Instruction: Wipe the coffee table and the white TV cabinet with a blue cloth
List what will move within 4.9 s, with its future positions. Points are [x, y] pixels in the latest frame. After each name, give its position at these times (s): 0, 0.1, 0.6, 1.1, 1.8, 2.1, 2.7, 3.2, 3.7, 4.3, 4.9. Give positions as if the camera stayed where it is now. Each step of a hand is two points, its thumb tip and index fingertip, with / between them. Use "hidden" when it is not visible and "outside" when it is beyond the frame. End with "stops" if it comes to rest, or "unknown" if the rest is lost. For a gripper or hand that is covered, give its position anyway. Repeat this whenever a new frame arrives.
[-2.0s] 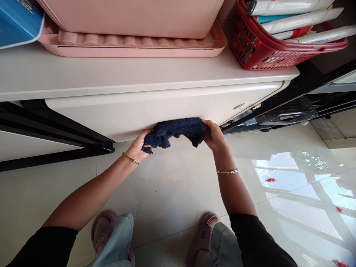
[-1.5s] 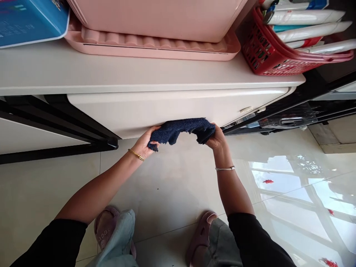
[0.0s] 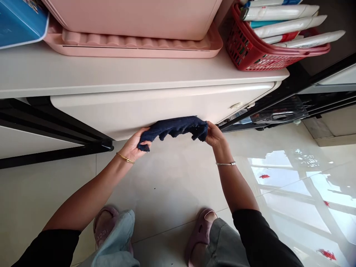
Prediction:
left hand: [152, 129]/[146, 128] [156, 126]/[150, 126] [143, 135]/[137, 133] [151, 131]/[145, 129] [156, 128]/[149, 127] [143, 134]/[139, 132] [150, 133]/[146, 131] [152, 134]/[147, 131] [152, 131]/[149, 127] stops

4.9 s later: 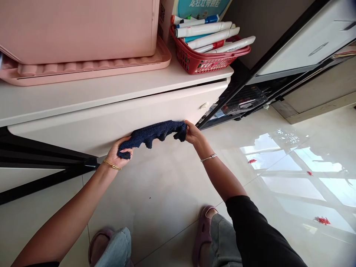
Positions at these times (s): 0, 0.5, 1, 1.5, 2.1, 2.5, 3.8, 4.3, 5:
dark blue cloth: [156, 132] [157, 134] [154, 134] [151, 134] [151, 133] [152, 134] [152, 134] [147, 138] [140, 142]
right hand: [180, 123]/[183, 122] [199, 112]/[207, 107] [204, 103]/[221, 86] [223, 90]/[224, 75] [218, 89]/[214, 81] [220, 100]/[216, 96] [212, 106]/[214, 95] [164, 129]/[158, 126] [118, 153]/[116, 153]

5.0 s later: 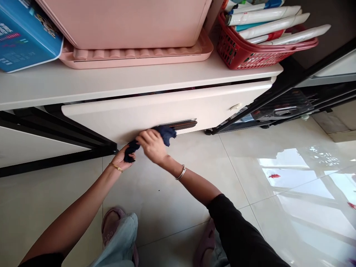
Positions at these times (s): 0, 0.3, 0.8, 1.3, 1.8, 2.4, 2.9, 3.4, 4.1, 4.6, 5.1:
dark blue cloth: [160, 135] [135, 159] [166, 146] [172, 131] [143, 144] [142, 118] [141, 137] [141, 129] [133, 133] [132, 137] [134, 133]
right hand: [139, 142]/[137, 142] [145, 153]/[146, 154] [183, 145]/[181, 141] [170, 136]/[171, 132] [148, 150]/[145, 145] [140, 124]/[138, 117] [139, 141]/[135, 138] [140, 132]/[138, 128] [138, 130]/[142, 130] [147, 134]/[148, 135] [142, 134]/[146, 134]

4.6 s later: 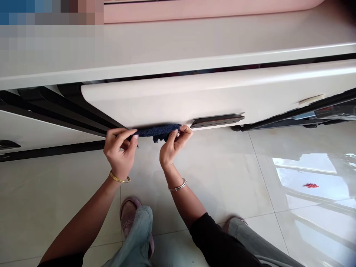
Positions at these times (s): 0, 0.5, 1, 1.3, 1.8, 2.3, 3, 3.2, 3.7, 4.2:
dark blue cloth: [159, 131] [163, 128] [161, 127] [166, 124] [160, 127] [164, 122] [161, 121] [156, 129] [160, 121] [201, 107]
left hand: [137, 135]/[138, 132] [157, 118]/[155, 120] [157, 116]/[153, 120] [160, 113]/[155, 118] [156, 114]/[153, 120] [155, 113]/[152, 119] [156, 113]/[152, 119] [153, 113]/[150, 120] [159, 112]/[155, 118] [189, 111]/[185, 111]
right hand: [178, 129]/[177, 130] [173, 130]/[176, 128] [171, 130]/[175, 128] [172, 130]/[175, 129] [168, 132]/[172, 129] [165, 134]/[170, 130] [160, 139]/[164, 136] [158, 140]/[162, 136] [155, 140]/[162, 136] [213, 112]/[219, 104]

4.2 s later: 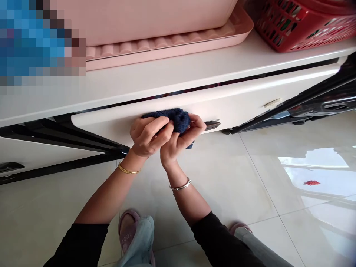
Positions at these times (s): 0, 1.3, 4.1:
dark blue cloth: [175, 119] [174, 149] [114, 162]
left hand: [167, 123]/[165, 123] [159, 153]/[163, 155] [89, 167]/[90, 165]
right hand: [182, 123]/[186, 116] [185, 147]/[187, 145] [125, 166]/[136, 154]

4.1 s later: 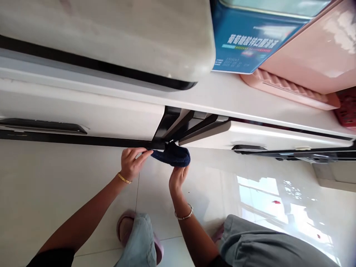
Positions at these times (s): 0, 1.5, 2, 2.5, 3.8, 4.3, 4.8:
dark blue cloth: [174, 155] [176, 160] [187, 124] [173, 136] [214, 131] [202, 130] [196, 128]
left hand: [146, 152]/[153, 151] [128, 160]/[136, 152] [188, 146]/[183, 132] [181, 146]/[186, 138] unknown
right hand: [185, 162]/[189, 151] [208, 163]/[204, 159] [193, 148]/[196, 127] [170, 148]/[175, 131] [177, 154]/[222, 117] [172, 150]/[217, 117] [175, 149]/[224, 120]

